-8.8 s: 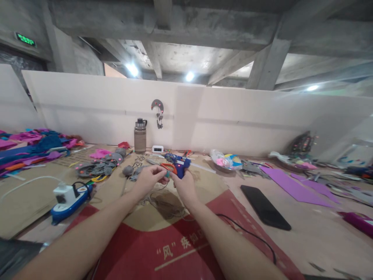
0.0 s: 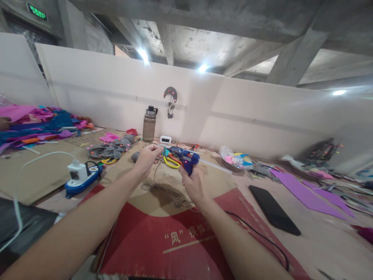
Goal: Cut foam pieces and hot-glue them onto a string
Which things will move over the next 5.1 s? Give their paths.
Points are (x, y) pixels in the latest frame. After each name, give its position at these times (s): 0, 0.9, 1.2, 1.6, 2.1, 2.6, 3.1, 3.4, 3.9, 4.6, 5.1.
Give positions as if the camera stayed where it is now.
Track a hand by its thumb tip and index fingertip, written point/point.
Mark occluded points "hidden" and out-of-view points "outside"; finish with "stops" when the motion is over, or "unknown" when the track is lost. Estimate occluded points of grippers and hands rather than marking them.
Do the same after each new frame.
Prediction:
blue hot glue gun: hidden hidden (197, 170) (209, 174) stops
small teal foam piece: (166, 152) (167, 151) (169, 153) (174, 160) (177, 160) (175, 158) (176, 159) (177, 160) stops
left hand: (165, 149)/(161, 152) (166, 151)/(165, 151) (168, 152)/(168, 150) (172, 160)/(175, 158) (179, 160)/(178, 159) (174, 156)/(174, 156) (175, 158)/(175, 158) (175, 160)/(177, 160) stops

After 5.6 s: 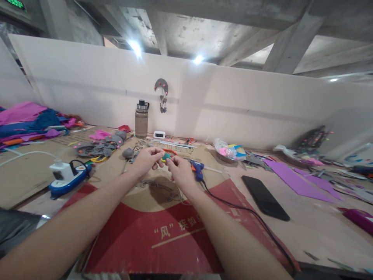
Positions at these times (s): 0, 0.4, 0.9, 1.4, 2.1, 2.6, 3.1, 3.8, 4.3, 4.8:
blue hot glue gun: (198, 168) (198, 168) (198, 168) (198, 168) (198, 168) (198, 168) (198, 168) (194, 154) (192, 146) (179, 150)
small teal foam piece: (167, 156) (167, 156) (165, 157) (163, 153) (168, 160) (168, 161) (156, 145) (145, 136) (151, 141) (156, 145)
left hand: (166, 154)/(165, 155) (166, 153)/(166, 154) (164, 153)/(163, 155) (162, 150)/(161, 151) (167, 156)/(167, 159) (168, 158)/(168, 158) (153, 142)/(153, 143) (143, 135)/(143, 138) (149, 141)/(148, 142) (153, 143)/(153, 142)
right hand: (167, 159)/(169, 167) (169, 160)/(168, 167) (168, 160)/(168, 167) (167, 163)/(171, 154) (170, 160)/(172, 163) (170, 160)/(172, 163) (156, 175)/(156, 183) unknown

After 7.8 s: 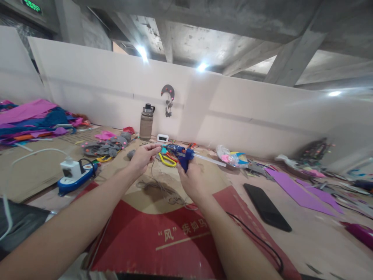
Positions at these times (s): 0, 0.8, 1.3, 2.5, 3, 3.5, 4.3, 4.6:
blue hot glue gun: (184, 155) (184, 155) (185, 155) (186, 155) (194, 152) (196, 168) (204, 173) (204, 173)
small teal foam piece: (164, 150) (164, 151) (165, 150) (166, 149) (165, 149) (166, 152) (170, 156) (172, 158)
left hand: (163, 148)/(162, 147) (164, 148)/(163, 147) (164, 149)/(163, 147) (163, 148)/(162, 146) (163, 148)/(163, 147) (163, 151)/(164, 150) (168, 153)/(168, 153) (173, 155)/(172, 155)
right hand: (180, 163)/(180, 157) (179, 163)/(180, 158) (180, 163)/(180, 158) (180, 163)/(181, 156) (186, 159)/(187, 159) (196, 166)/(201, 169) (169, 160)/(175, 154) (177, 159)/(178, 155)

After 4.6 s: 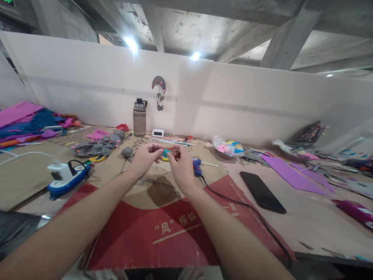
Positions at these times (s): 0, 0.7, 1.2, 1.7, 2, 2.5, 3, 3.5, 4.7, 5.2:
small teal foam piece: (166, 153) (166, 153) (165, 154) (167, 157) (168, 158) (167, 160) (168, 160) (167, 162) (153, 143) (147, 138)
thin gray string: (162, 184) (161, 185) (161, 185) (162, 185) (162, 185) (163, 185) (164, 186) (163, 186) (149, 181) (158, 188)
left hand: (166, 150)/(165, 150) (167, 151)/(167, 150) (166, 151)/(166, 153) (166, 154)/(166, 155) (166, 156)/(167, 157) (168, 158)/(168, 160) (168, 156)/(169, 160) (169, 156)/(171, 159) (152, 140)/(149, 141) (145, 135)/(142, 138)
right hand: (170, 153)/(171, 149) (170, 153)/(170, 154) (169, 155)/(168, 157) (171, 153)/(170, 154) (172, 154)/(170, 154) (170, 156)/(170, 158) (171, 155)/(172, 159) (171, 157)/(171, 160) (154, 174)/(152, 179) (193, 152)/(196, 155)

